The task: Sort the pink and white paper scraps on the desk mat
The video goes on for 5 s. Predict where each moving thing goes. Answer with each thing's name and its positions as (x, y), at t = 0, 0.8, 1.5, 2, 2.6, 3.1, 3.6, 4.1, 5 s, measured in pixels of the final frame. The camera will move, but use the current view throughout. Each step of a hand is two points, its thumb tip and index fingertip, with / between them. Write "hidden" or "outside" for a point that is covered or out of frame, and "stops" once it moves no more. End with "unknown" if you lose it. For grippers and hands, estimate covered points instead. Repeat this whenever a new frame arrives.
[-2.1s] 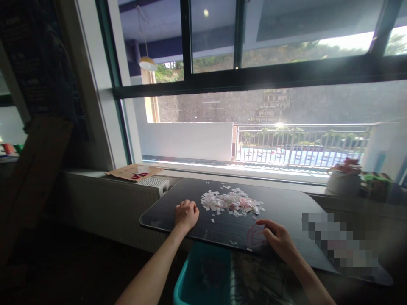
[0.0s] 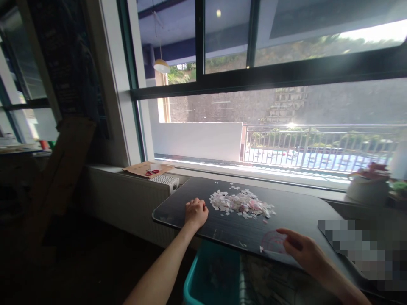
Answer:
clear pink plastic protractor: (273, 241) (276, 247) (264, 214) (252, 216) (242, 220) (242, 221) (243, 217) (238, 220) (239, 225)
right hand: (281, 242)/(274, 232) (286, 247)/(277, 236) (270, 218)/(268, 209) (258, 219)/(254, 209) (252, 223)/(246, 213) (252, 223)/(246, 213) (250, 219)/(246, 211) (247, 222)/(243, 213) (248, 226)/(241, 217)

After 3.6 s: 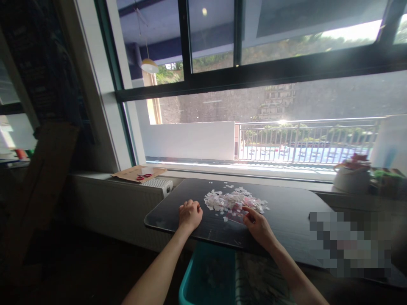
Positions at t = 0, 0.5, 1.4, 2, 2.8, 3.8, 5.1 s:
clear pink plastic protractor: (237, 215) (233, 219) (234, 224) (231, 229) (236, 219) (231, 226) (253, 214)
right hand: (245, 217)/(241, 209) (242, 220)/(237, 211) (242, 224)/(236, 216) (240, 227)/(233, 219) (245, 220)/(240, 212) (241, 225)/(234, 216) (261, 216)/(258, 208)

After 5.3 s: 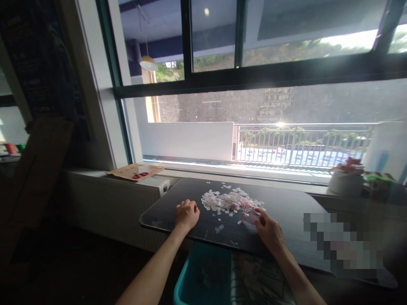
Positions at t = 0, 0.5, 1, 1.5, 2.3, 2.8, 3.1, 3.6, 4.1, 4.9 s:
clear pink plastic protractor: (250, 217) (251, 216) (246, 224) (239, 227) (228, 229) (227, 234) (229, 232) (227, 231) (230, 227) (231, 231)
right hand: (258, 218)/(255, 209) (258, 217)/(255, 209) (254, 221)/(250, 214) (249, 227)/(242, 219) (237, 228)/(231, 219) (237, 233)/(229, 225) (238, 231)/(231, 222) (236, 231)/(229, 223) (239, 226)/(235, 218) (243, 228)/(236, 221)

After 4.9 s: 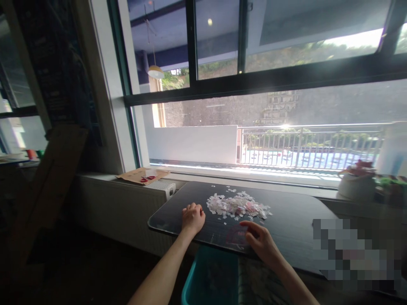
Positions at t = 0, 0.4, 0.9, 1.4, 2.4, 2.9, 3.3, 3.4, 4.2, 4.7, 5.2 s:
clear pink plastic protractor: (237, 236) (258, 220) (243, 220) (252, 227) (256, 235) (256, 240) (261, 219) (266, 217) (278, 219) (274, 219) (265, 226)
right hand: (249, 233)/(242, 225) (267, 223)/(263, 212) (252, 223)/(246, 213) (259, 225)/(252, 217) (266, 231)/(256, 225) (265, 232)/(256, 230) (272, 221)/(269, 213) (274, 221)/(271, 212) (285, 221)/(284, 213) (281, 221)/(278, 212) (276, 226)/(270, 218)

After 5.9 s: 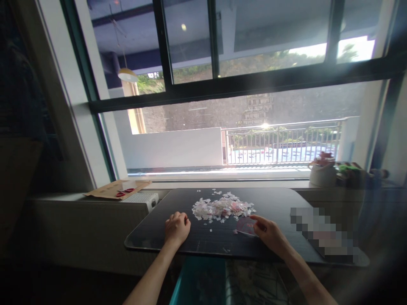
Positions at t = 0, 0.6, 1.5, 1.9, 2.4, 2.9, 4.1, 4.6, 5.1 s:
clear pink plastic protractor: (247, 226) (231, 243) (222, 223) (212, 219) (215, 229) (224, 226) (250, 234) (256, 239) (254, 241)
right hand: (254, 225)/(249, 218) (241, 239)/(234, 231) (230, 222)/(225, 215) (221, 218)/(216, 211) (227, 225)/(220, 220) (233, 223)/(228, 217) (259, 230)/(251, 225) (264, 235)/(256, 228) (261, 234)/(252, 228)

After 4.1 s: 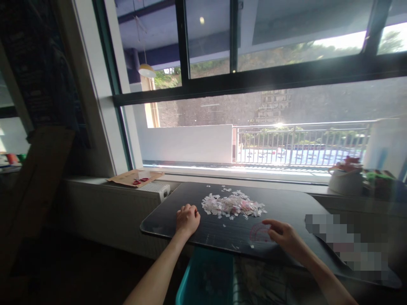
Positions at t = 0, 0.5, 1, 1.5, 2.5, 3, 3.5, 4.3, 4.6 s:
clear pink plastic protractor: (259, 234) (266, 239) (264, 241) (228, 230) (246, 215) (242, 217) stops
right hand: (269, 231)/(261, 225) (275, 236)/(266, 228) (271, 235)/(262, 228) (238, 227)/(232, 220) (253, 216)/(250, 209) (251, 219)/(247, 210) stops

